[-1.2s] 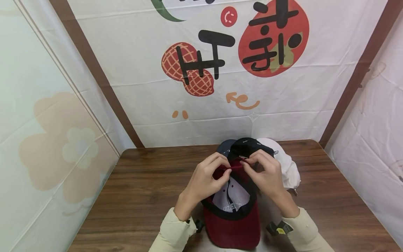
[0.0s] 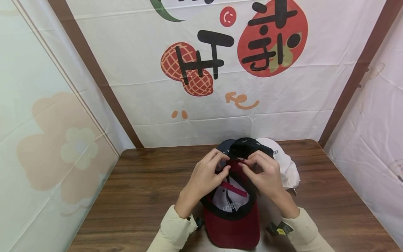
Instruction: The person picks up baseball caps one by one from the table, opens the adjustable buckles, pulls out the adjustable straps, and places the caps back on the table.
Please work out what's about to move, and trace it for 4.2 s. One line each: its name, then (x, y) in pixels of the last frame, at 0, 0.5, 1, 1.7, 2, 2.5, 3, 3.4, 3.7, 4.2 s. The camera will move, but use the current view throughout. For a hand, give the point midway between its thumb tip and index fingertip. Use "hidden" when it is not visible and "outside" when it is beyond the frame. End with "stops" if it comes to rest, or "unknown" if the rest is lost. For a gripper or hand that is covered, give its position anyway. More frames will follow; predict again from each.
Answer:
dark red baseball cap: (230, 203) (229, 203) (230, 203) (225, 204) (222, 203) (218, 199) (213, 194) (209, 190) (207, 190) (205, 186)
left hand: (220, 164) (219, 165) (217, 164) (209, 160) (206, 160) (199, 156) (192, 153) (187, 151) (185, 151) (183, 149)
right hand: (235, 165) (232, 166) (232, 166) (228, 167) (226, 169) (224, 172) (221, 174) (221, 177) (221, 179) (218, 176)

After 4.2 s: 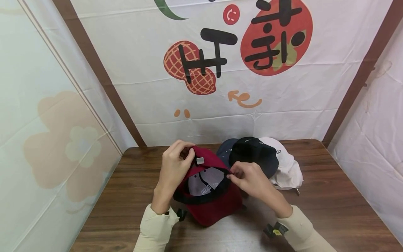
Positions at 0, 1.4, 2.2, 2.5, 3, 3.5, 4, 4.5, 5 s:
dark red baseball cap: (207, 185) (194, 165) (192, 152) (191, 150) (190, 153) (192, 154) (193, 157) (196, 162) (196, 164)
left hand: (185, 148) (177, 143) (180, 145) (181, 147) (181, 152) (182, 159) (185, 165) (183, 158) (184, 161)
right hand: (221, 175) (205, 165) (204, 156) (204, 154) (202, 153) (203, 152) (205, 154) (206, 157) (206, 159)

